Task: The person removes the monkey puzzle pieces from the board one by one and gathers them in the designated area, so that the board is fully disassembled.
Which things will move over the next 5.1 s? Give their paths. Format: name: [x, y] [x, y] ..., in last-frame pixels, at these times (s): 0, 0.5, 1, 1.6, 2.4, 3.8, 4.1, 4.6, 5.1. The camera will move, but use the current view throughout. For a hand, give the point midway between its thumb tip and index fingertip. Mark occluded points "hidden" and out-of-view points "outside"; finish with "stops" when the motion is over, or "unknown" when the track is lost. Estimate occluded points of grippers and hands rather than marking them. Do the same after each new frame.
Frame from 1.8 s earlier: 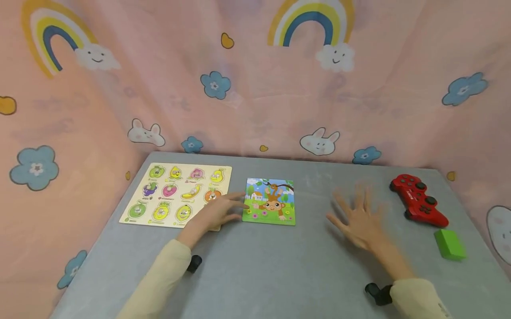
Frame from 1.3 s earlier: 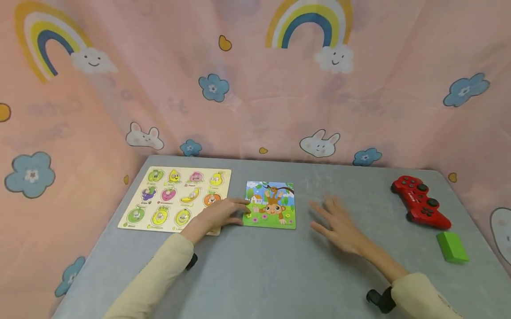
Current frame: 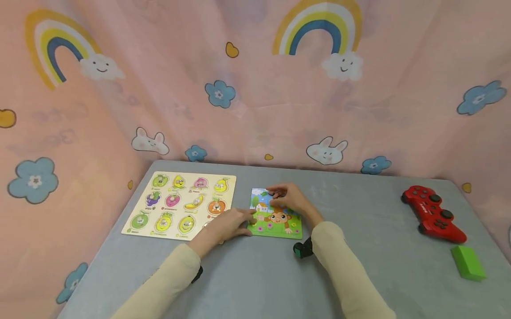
sky and tree corner puzzle piece: [260, 196] [260, 196] [260, 194] [260, 194] [263, 197] [287, 195] [295, 195] [310, 197] [314, 199]
right hand: [276, 195] [271, 198] [268, 198] [268, 196] [272, 195] [300, 193] [307, 195] [321, 196] [326, 197]

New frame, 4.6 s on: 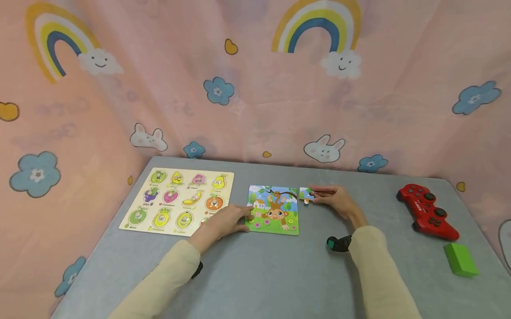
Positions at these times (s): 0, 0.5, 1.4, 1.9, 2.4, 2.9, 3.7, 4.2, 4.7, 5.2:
right hand: [318, 193] [323, 195] [323, 195] [324, 195] [318, 190] [296, 191] [285, 195] [282, 197] stops

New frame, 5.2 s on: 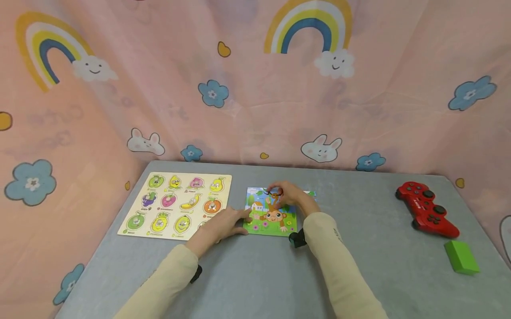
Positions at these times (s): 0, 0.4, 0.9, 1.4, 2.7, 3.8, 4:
monkey tail edge puzzle piece: [273, 195] [273, 194] [275, 195] [275, 195] [289, 198] [309, 198] [316, 198]
right hand: [278, 199] [278, 198] [277, 198] [280, 194] [298, 195] [321, 196] [326, 196]

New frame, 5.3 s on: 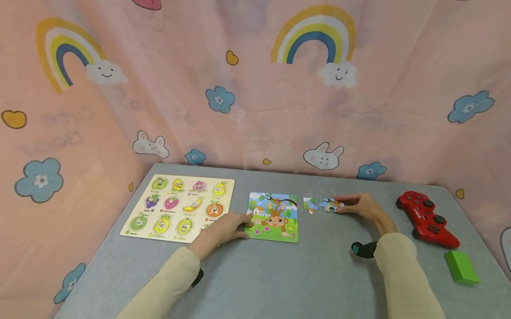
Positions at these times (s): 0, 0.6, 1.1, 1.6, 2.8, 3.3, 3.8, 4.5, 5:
right hand: [342, 203] [340, 203] [339, 203] [342, 202] [325, 199] [304, 202] [295, 204] stops

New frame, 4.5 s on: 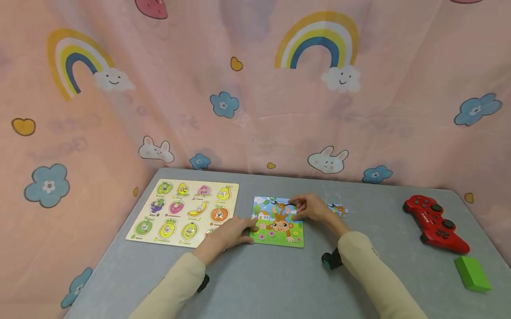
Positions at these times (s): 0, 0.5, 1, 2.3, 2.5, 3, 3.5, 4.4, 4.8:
tree branch corner puzzle piece: [292, 206] [293, 206] [293, 205] [292, 206] [292, 206] [297, 206] [305, 207] [329, 206] [343, 207]
right hand: [298, 209] [297, 209] [297, 210] [301, 204] [301, 204] [306, 204] [315, 204] [340, 203] [353, 204]

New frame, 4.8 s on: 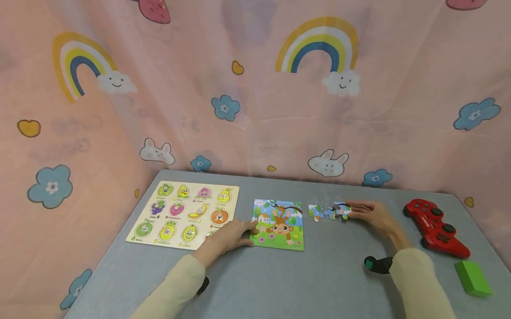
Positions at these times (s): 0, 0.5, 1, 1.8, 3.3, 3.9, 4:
tree branch corner puzzle piece: [343, 210] [358, 213] stops
right hand: [353, 207] [369, 211] [369, 212] [366, 213] [325, 207] [286, 212] [279, 214]

